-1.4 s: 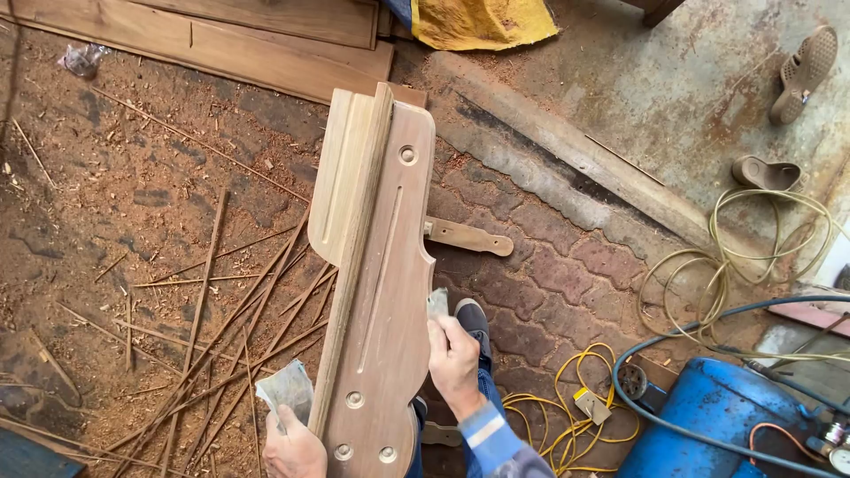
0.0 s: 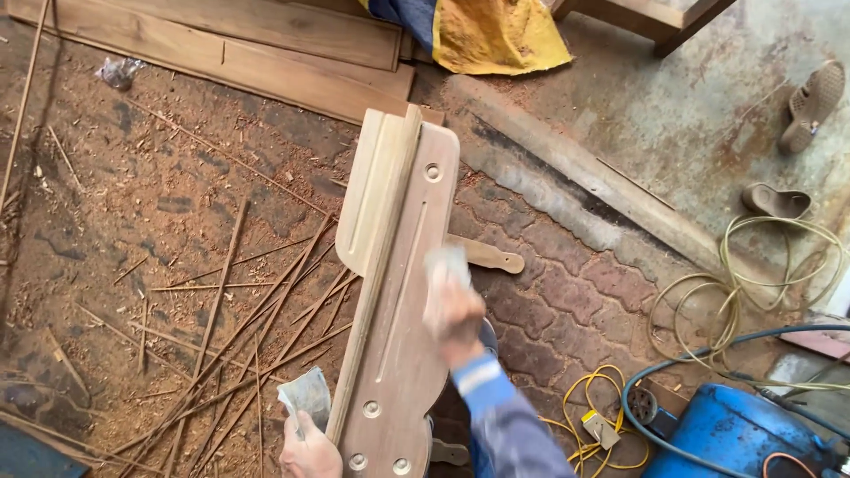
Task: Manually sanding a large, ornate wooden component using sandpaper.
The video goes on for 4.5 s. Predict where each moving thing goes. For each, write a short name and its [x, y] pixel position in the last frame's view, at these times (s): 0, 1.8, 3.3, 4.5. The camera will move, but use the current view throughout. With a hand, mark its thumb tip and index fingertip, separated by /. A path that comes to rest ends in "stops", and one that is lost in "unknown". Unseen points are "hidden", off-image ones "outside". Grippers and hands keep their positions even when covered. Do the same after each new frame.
small folded grey sandpaper: [448, 270] [418, 226] [414, 209] [400, 326]
larger crumpled pale sandpaper sheet: [305, 397] [313, 430] [297, 392] [305, 393]
left hand: [301, 413]/[302, 411] [316, 446]/[313, 441] [296, 410]/[300, 415] [305, 411]/[306, 415]
right hand: [441, 289]/[439, 268] [405, 268]/[400, 248] [404, 259]/[399, 253] [391, 352]/[394, 328]

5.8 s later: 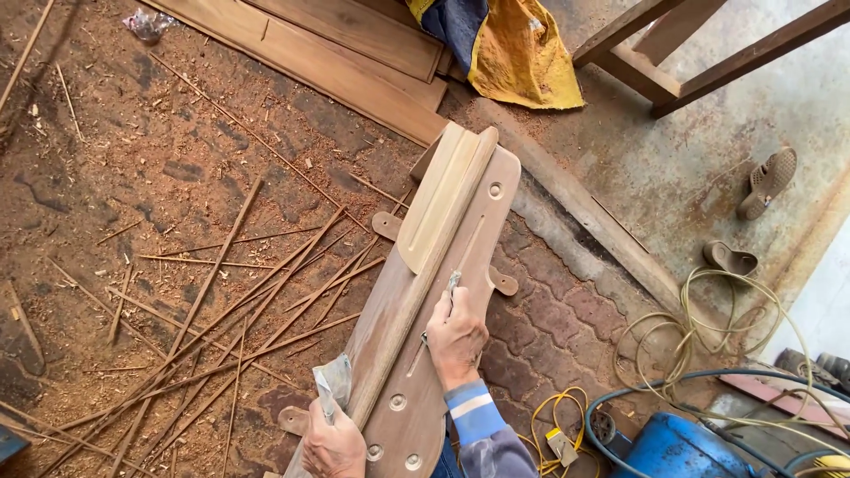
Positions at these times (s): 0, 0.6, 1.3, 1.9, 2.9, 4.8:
small folded grey sandpaper: [453, 285] [465, 255] [467, 246] [429, 317] [491, 306] [438, 335]
left hand: [331, 398]/[329, 403] [325, 400]/[326, 404] [323, 405]/[321, 412] [323, 398]/[321, 406] [314, 391]/[306, 397] unknown
right hand: [447, 291]/[452, 296] [461, 267]/[460, 267] [459, 265]/[459, 259] [429, 334]/[434, 322] [472, 319]/[503, 295] [434, 359]/[447, 332]

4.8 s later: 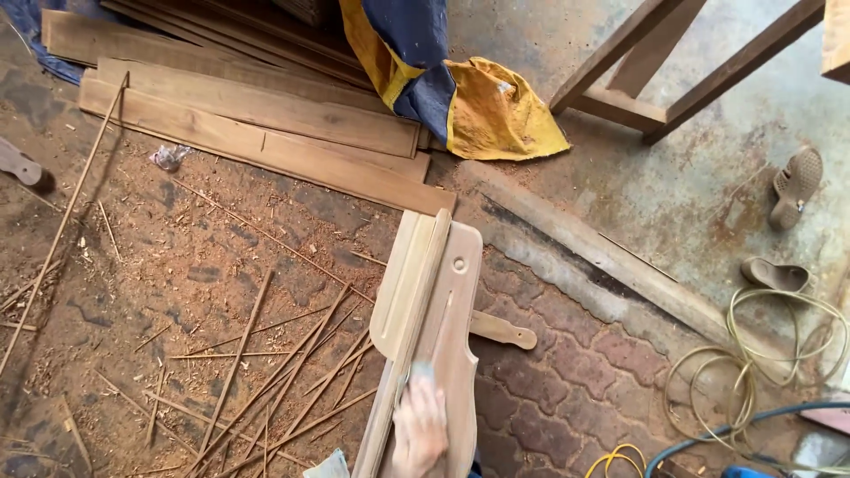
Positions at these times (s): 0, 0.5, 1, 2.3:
small folded grey sandpaper: [422, 373] [459, 268] [467, 232] [416, 353]
larger crumpled pale sandpaper sheet: hidden hidden [348, 473] outside
right hand: [422, 397]/[430, 369] [438, 297]/[449, 267] [445, 264]/[450, 242] [408, 402]/[403, 371]

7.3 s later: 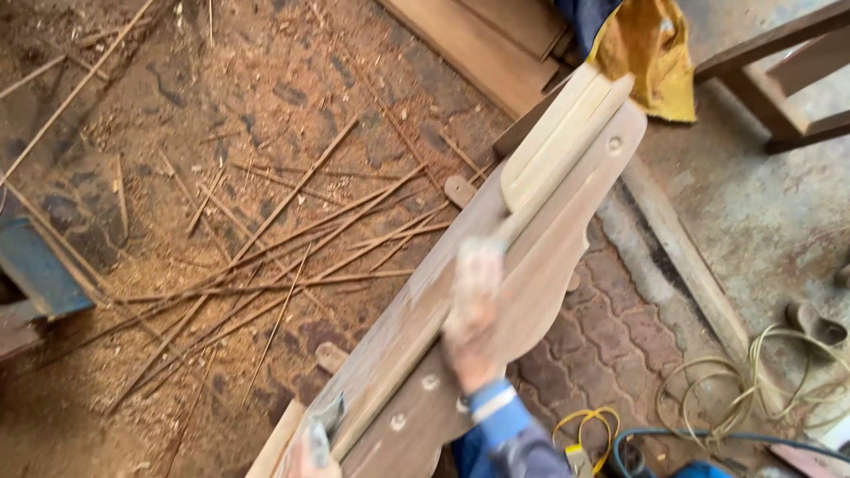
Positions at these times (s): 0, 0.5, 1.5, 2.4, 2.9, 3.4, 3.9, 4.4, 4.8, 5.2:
small folded grey sandpaper: [479, 255] [477, 244] [461, 294] [410, 421] [439, 415] [453, 392] [474, 376] [478, 392] [482, 364] [476, 392]
larger crumpled pale sandpaper sheet: [323, 425] [295, 378] [296, 387] [295, 379] stops
left hand: [321, 454]/[316, 445] [300, 391]/[301, 393] [298, 398]/[285, 394] [304, 389]/[291, 388] stops
right hand: [466, 297]/[466, 250] [452, 294]/[456, 265] [453, 326]/[453, 297] [411, 446]/[408, 420] [442, 447]/[442, 420] [434, 413]/[446, 392] [450, 396]/[459, 383] [452, 397]/[467, 384] [456, 388]/[473, 367] [452, 402]/[467, 386]

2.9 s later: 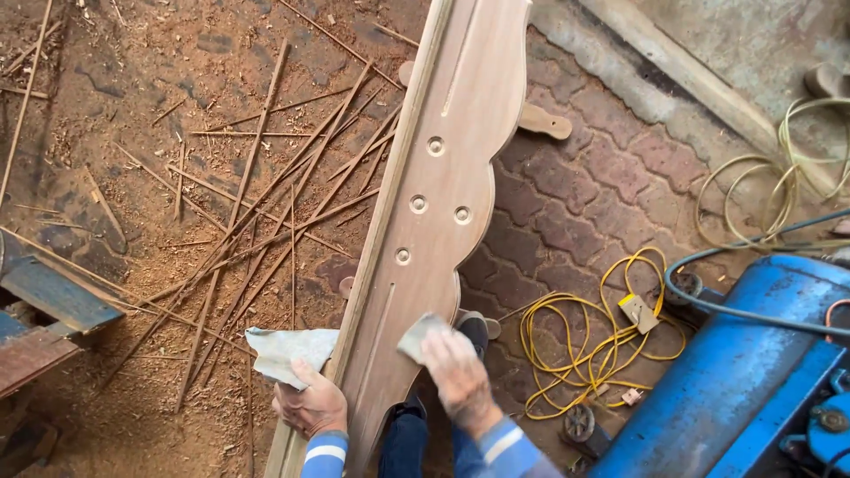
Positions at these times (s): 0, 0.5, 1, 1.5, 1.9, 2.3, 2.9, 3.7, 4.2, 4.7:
small folded grey sandpaper: [424, 339] [437, 312] [459, 290] [459, 304] [459, 276] [459, 304] [420, 357] [423, 162] [447, 201] [477, 196]
right hand: [437, 366]/[425, 342] [427, 339]/[429, 316] [441, 317]/[445, 303] [437, 318]/[444, 301] [442, 308]/[449, 283] [439, 322]/[447, 302] [416, 363]/[418, 339] [413, 194]/[409, 173] [444, 226]/[429, 202] [476, 223]/[475, 195]

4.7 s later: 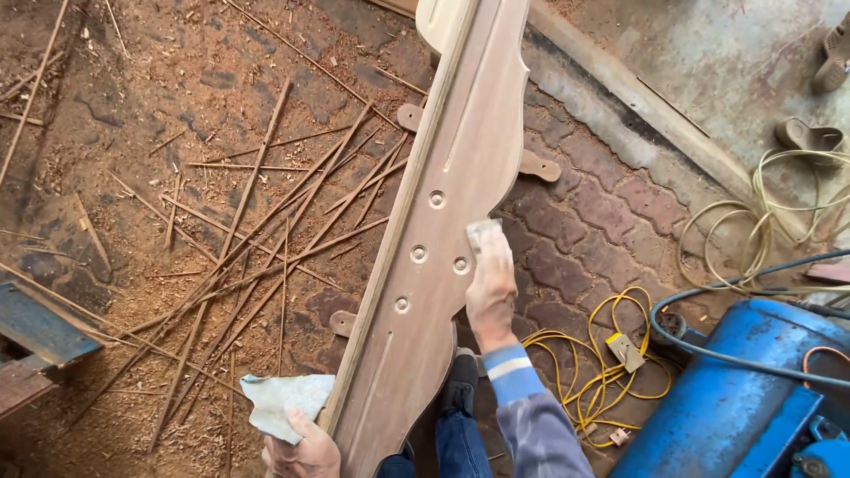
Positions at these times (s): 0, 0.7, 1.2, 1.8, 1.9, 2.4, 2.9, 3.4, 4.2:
small folded grey sandpaper: [483, 236] [427, 345] [454, 317] [471, 342] [459, 381] [443, 355] [380, 391] [371, 392] [387, 370]
larger crumpled pale sandpaper sheet: [286, 402] [286, 392] [283, 391] [284, 391] [285, 390] [288, 385] [294, 384] [293, 395] [293, 396]
left hand: [293, 409]/[279, 406] [294, 398]/[287, 402] [292, 400]/[283, 405] [295, 400]/[287, 403] [296, 399]/[287, 401] [297, 396]/[288, 400] [297, 392]/[292, 397] [296, 403]/[300, 404] [296, 403]/[302, 405]
right hand: [482, 262]/[482, 235] [416, 341]/[460, 310] [452, 306]/[473, 312] [466, 337]/[476, 344] [461, 365]/[475, 364] [437, 348]/[467, 349] [380, 391]/[398, 395] [372, 387]/[385, 395] [383, 369]/[392, 373]

